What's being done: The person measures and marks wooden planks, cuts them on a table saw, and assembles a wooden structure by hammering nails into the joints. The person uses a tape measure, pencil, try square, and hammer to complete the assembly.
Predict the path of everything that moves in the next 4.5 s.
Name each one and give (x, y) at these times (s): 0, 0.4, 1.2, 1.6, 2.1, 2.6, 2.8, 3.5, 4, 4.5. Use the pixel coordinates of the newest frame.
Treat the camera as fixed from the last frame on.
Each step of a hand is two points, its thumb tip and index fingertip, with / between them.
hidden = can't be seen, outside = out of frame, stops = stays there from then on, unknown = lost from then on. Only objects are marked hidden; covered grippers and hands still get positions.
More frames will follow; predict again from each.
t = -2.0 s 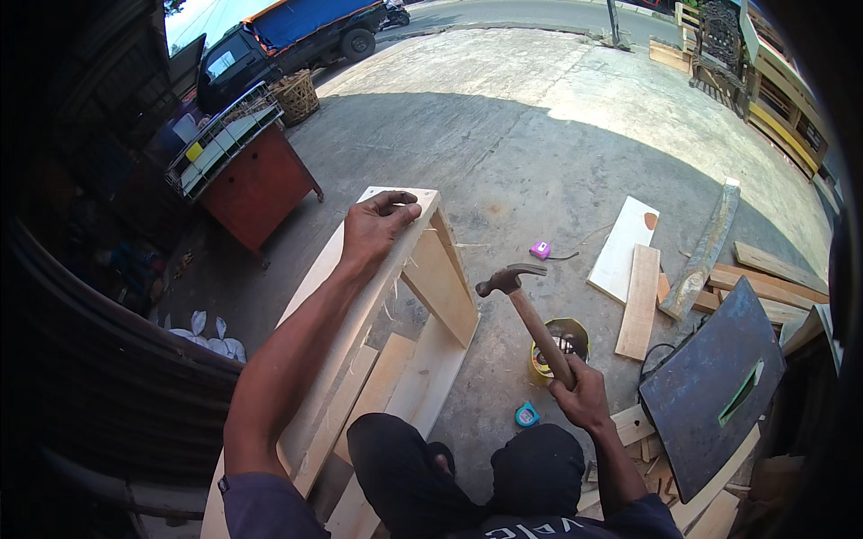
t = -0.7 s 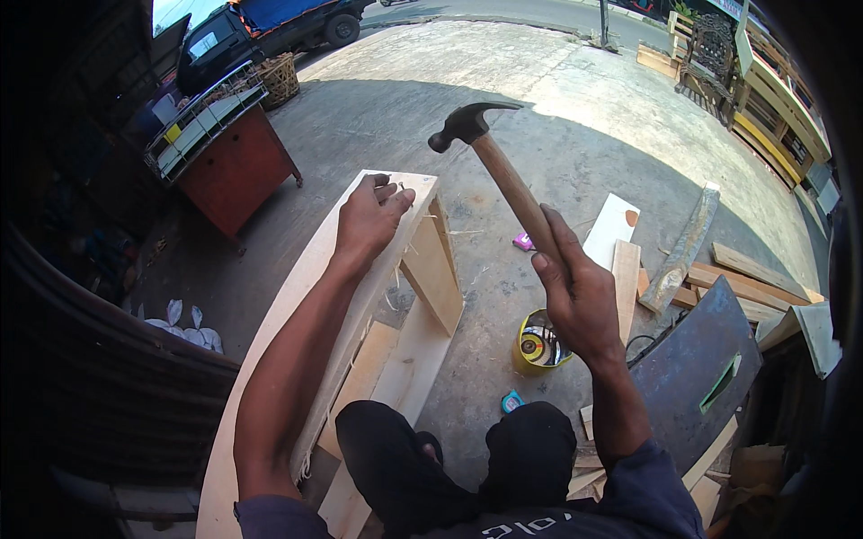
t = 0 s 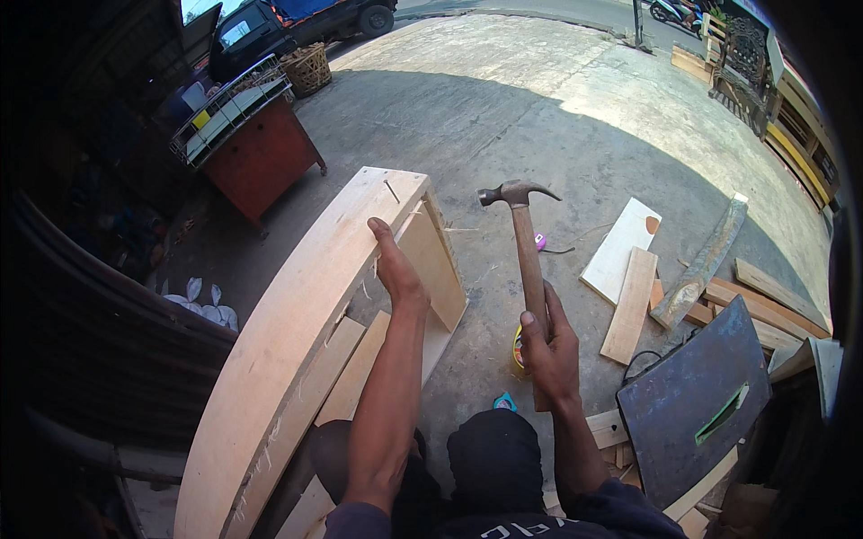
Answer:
claw hammer with wooden handle: (529, 263) (508, 215) (517, 185) (493, 216) (468, 272) (487, 246) (501, 219) (501, 230) (441, 97) (450, 177)
left hand: (371, 221)/(400, 215) (378, 222)/(383, 220) (387, 219)/(403, 215) (382, 220)/(396, 216) (381, 221)/(394, 215) (382, 225)/(396, 221) (384, 222)/(400, 216) (388, 220)/(410, 208) (396, 222)/(416, 212) (400, 220)/(421, 212)
right hand: (527, 312)/(540, 281) (508, 241)/(513, 226) (521, 212)/(520, 206) (507, 237)/(505, 226) (474, 312)/(486, 289) (492, 292)/(503, 269) (506, 261)/(516, 252) (518, 255)/(525, 237) (497, 185)/(480, 126) (501, 209)/(494, 160)

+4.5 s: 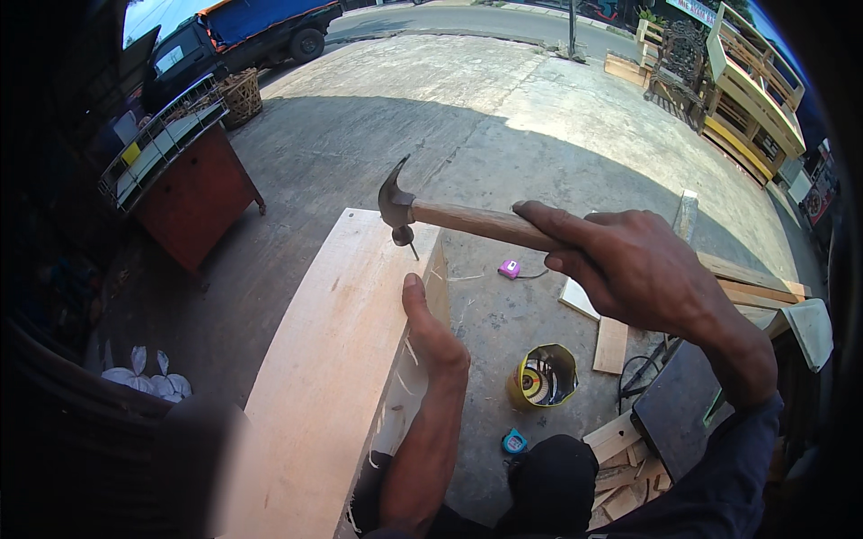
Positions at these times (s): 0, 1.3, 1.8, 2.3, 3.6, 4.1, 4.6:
claw hammer with wooden handle: (502, 228) (506, 112) (465, 259) (503, 183) (506, 462) stops
left hand: (406, 276)/(418, 260) (397, 277)/(403, 261) (386, 291)/(388, 271) (386, 291)/(389, 277) (390, 278)/(384, 253) (430, 340)/(405, 328) (491, 368)/(490, 366)
right hand: (560, 262)/(540, 203) (575, 229)/(558, 155) (549, 269)/(527, 204) (553, 292)/(542, 227) (505, 443)/(506, 433) (530, 360)/(531, 361) (534, 365)/(536, 360)

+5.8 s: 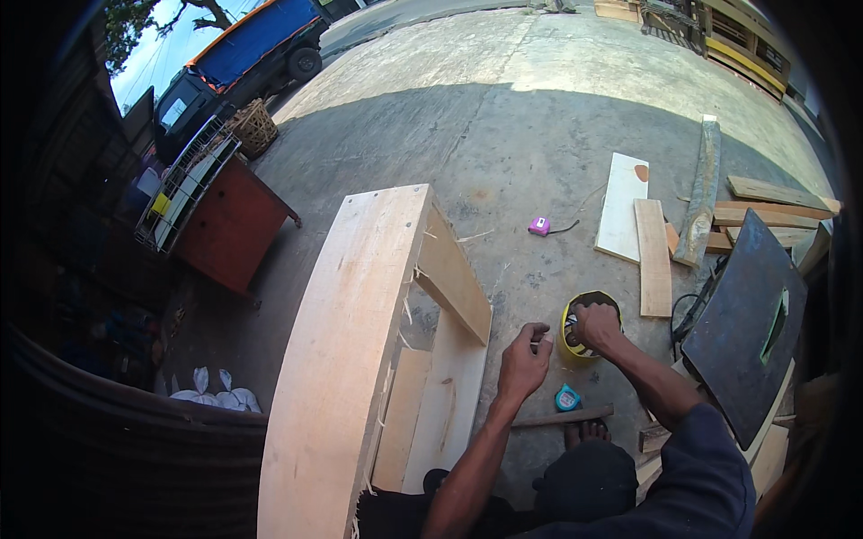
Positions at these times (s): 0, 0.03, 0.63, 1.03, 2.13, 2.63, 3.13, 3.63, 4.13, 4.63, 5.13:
claw hammer with wooden handle: (546, 419) (546, 419) (543, 416) (542, 333) (393, 185) (317, 85) outside (363, 238) (381, 176) (451, 52) (421, 214)
steel nail: hidden hidden (370, 211) (378, 226) (381, 225) (397, 234) (397, 234) (397, 234) (397, 234) (397, 234) hidden
left hand: (550, 333)/(547, 329) (553, 330)/(551, 326) (393, 210)/(384, 211) (390, 222)/(380, 224) (399, 225)/(386, 227) (421, 303)/(351, 266) (399, 307)/(350, 268) (392, 316)/(352, 265) (402, 307)/(357, 261) (413, 301)/(362, 257) (419, 297)/(368, 254)
right hand: (576, 326)/(581, 324) (574, 327)/(579, 326) (535, 426)/(531, 411) (548, 362)/(554, 339) (483, 200)/(442, 155) (471, 128)/(447, 56) (469, 112)/(474, 45) (490, 205)/(465, 148) (514, 210)/(496, 160) (506, 164)/(503, 117) (519, 206)/(496, 152)

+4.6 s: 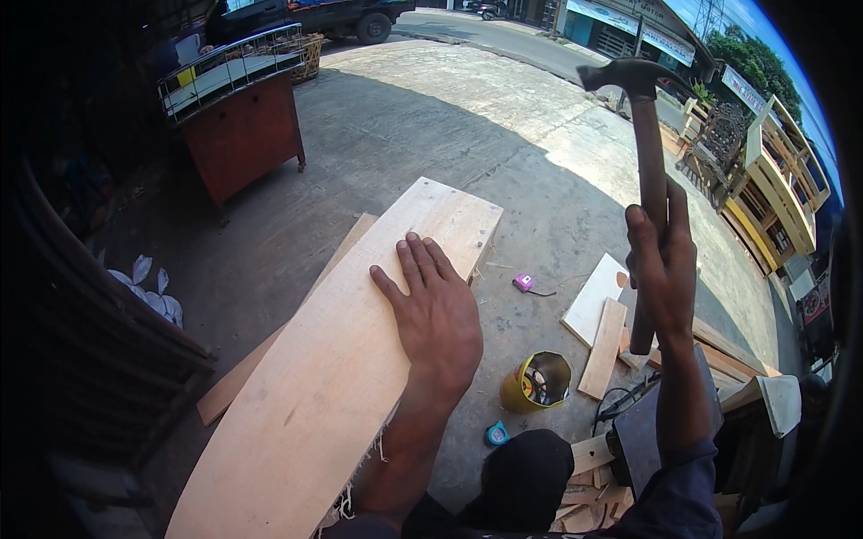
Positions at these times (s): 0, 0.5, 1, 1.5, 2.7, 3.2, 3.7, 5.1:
claw hammer with wooden handle: (651, 175) (563, 244) (503, 440) (511, 462) (511, 462) (511, 462) (485, 453) (625, 243)
steel nail: hidden hidden hidden hidden hidden (564, 376) (481, 212) (489, 217)
left hand: (446, 300)/(423, 240) (452, 299)/(429, 241) (450, 292)/(455, 237) (463, 288)/(461, 238) (469, 276)/(459, 247) (552, 379)/(562, 367) (474, 194)/(459, 191) (450, 214)/(410, 174)
right hand: (599, 239)/(608, 207) (579, 269)/(581, 224) (483, 461)/(483, 446) (534, 373)/(535, 370) (532, 374)/(534, 376) (557, 386)/(543, 395) (474, 461)/(479, 449) (571, 236)/(572, 196)

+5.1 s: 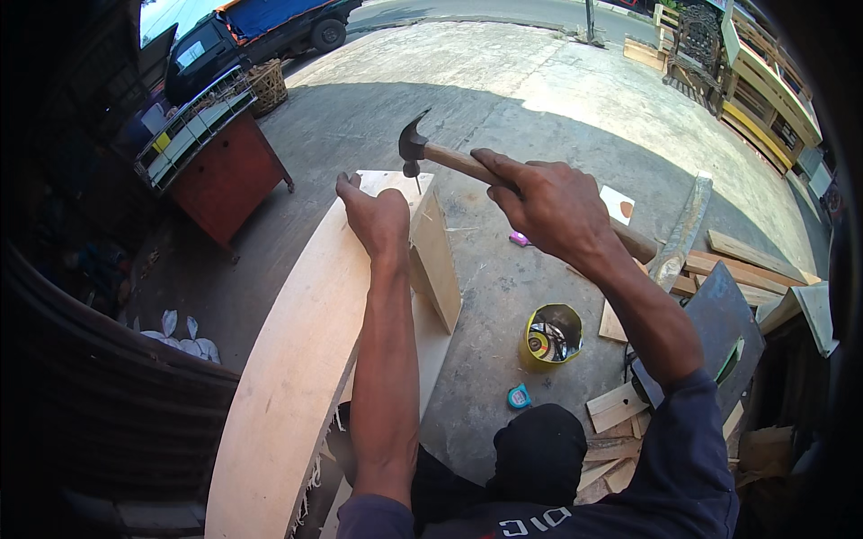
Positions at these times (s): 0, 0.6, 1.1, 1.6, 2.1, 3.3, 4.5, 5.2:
claw hammer with wooden handle: (485, 172) (487, 175) (486, 124) (537, 55) (491, 161) (488, 421) (509, 425) (509, 425)
wide white board: (615, 208) (615, 208) (615, 208) (615, 208) (615, 208) (615, 208) (615, 208) (587, 218)
left hand: (387, 196)/(345, 173) (371, 207)/(329, 188) (370, 208)/(330, 189) (358, 204)/(329, 195) (352, 198)/(331, 197) (288, 421)/(262, 387) (338, 199)/(318, 205) (323, 211)/(314, 217)
right hand: (497, 180)/(488, 140) (506, 182)/(489, 132) (509, 163)/(498, 109) (521, 132)/(524, 79) (510, 173)/(494, 121) (483, 431)/(477, 415) (558, 243)/(556, 239) (576, 266)/(576, 245)

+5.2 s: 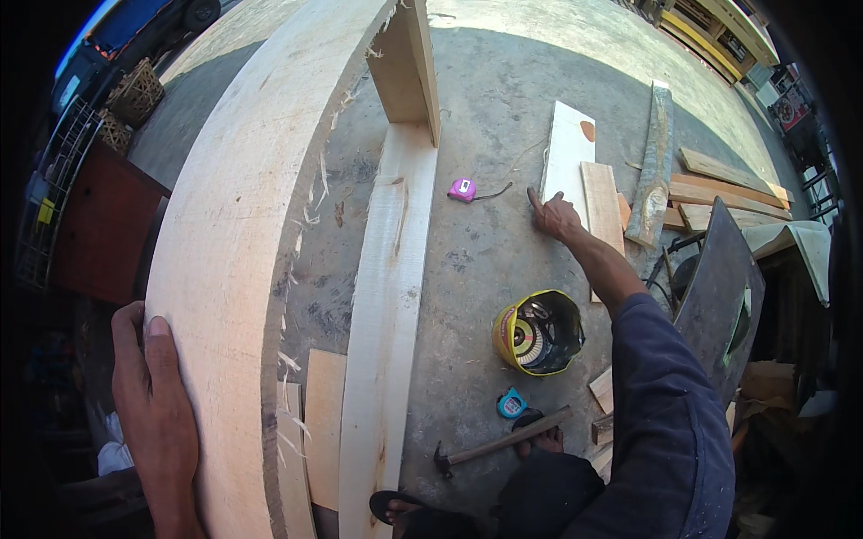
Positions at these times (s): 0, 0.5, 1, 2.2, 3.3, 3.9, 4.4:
long plank with bark edge: (654, 164) (654, 164) (654, 164) (640, 304) (650, 348) (639, 331) (641, 338)
wide white board: (566, 162) (658, 278) stops
left hand: (142, 321)/(150, 314) (141, 262)/(148, 255) (149, 268)/(148, 244) (315, 287)/(328, 213) (644, 315)/(644, 268) (631, 363)/(653, 335) (506, 412)/(522, 391)
right hand: (539, 212)/(534, 184) (534, 334)/(537, 312) (580, 333)/(577, 309) (656, 447)/(652, 419) (726, 471)/(725, 459) (709, 475)/(734, 458) (619, 494)/(620, 491)

